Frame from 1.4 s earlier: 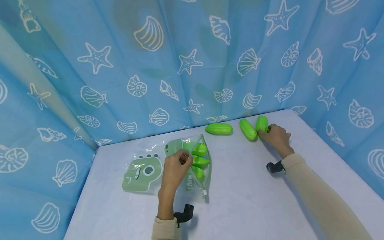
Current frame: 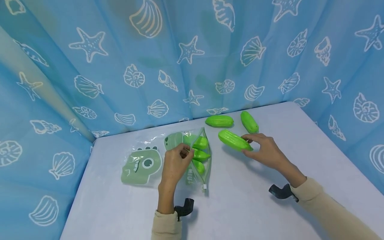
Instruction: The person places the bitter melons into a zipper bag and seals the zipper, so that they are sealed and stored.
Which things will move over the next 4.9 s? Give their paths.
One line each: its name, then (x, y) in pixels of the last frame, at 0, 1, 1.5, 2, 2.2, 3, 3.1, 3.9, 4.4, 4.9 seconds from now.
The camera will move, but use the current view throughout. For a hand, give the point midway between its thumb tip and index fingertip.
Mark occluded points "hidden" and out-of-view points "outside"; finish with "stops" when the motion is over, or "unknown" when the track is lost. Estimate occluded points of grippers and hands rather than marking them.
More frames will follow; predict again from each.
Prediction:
green toy bitter melon: (235, 141) (224, 148) (222, 145) (221, 146) (222, 146) (216, 146) (215, 146) (208, 144) (205, 144) (197, 143)
right hand: (244, 143) (233, 149) (232, 146) (231, 147) (231, 148) (225, 148) (224, 147) (215, 145) (211, 143) (205, 142)

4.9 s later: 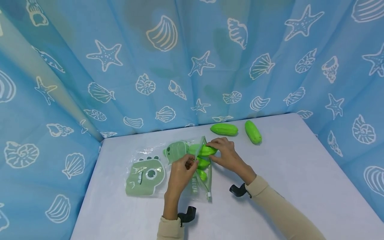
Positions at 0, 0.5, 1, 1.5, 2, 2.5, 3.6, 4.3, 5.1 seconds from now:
green toy bitter melon: (253, 132) (253, 132) (253, 132) (253, 132) (253, 132) (254, 132) (227, 165) (218, 167) (210, 168)
right hand: (210, 149) (206, 149) (229, 137) (254, 132) (259, 135) (260, 136) (237, 164) (228, 167) (218, 167)

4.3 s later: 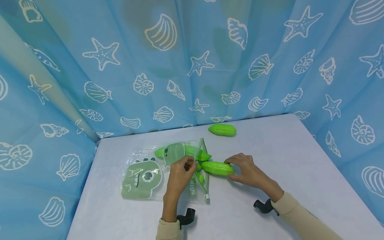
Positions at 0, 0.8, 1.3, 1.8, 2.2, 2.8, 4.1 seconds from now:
green toy bitter melon: (217, 168) (209, 169) (205, 168) (201, 168) (200, 167) (199, 167) (197, 168)
right hand: (227, 168) (217, 168) (211, 167) (205, 166) (204, 165) (200, 164) (227, 134)

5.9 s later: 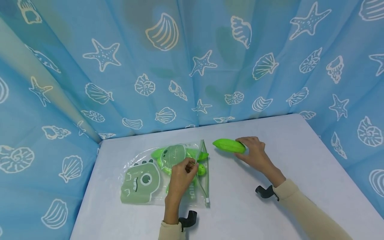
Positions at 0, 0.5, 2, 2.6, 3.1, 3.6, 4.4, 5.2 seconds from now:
clear zipper bag with green dinosaur print: (164, 173) (164, 174) (164, 174) (165, 175) (164, 175) (164, 175) (166, 175) (215, 176)
green toy bitter melon: (229, 145) (225, 161) (206, 166) (203, 164) (201, 165) (201, 165) (205, 173) (218, 178)
left hand: (201, 162) (201, 162) (202, 161) (202, 162) (202, 162) (201, 162) (199, 158) (200, 147)
right hand: (237, 146) (233, 161) (212, 164) (204, 161) (201, 161) (200, 162) (223, 152) (239, 149)

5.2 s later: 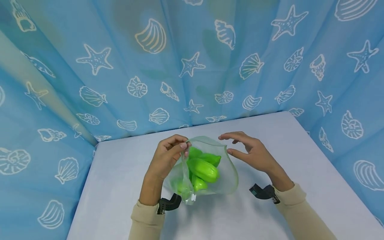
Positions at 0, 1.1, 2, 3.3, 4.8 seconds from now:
clear zipper bag with green dinosaur print: (203, 170) (208, 173) (203, 153) (205, 161) (201, 160)
green toy bitter melon: (203, 170) (211, 181) hidden hidden hidden
left hand: (189, 144) (170, 183) (163, 146) (169, 143) (159, 146)
right hand: (226, 145) (243, 135) (244, 109) (188, 140) (223, 136)

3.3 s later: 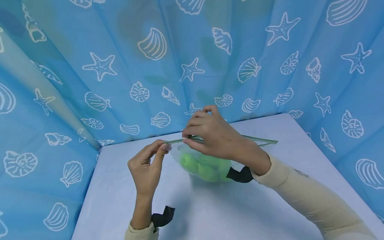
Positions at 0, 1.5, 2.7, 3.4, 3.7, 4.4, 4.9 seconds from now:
clear zipper bag with green dinosaur print: (205, 160) (200, 159) (205, 169) (207, 171) (206, 169) (198, 115) (201, 132)
left hand: (170, 143) (160, 146) (161, 155) (160, 157) (161, 152) (165, 79) (169, 117)
right hand: (188, 140) (222, 135) (249, 142) (261, 144) (258, 140) (241, 83) (239, 118)

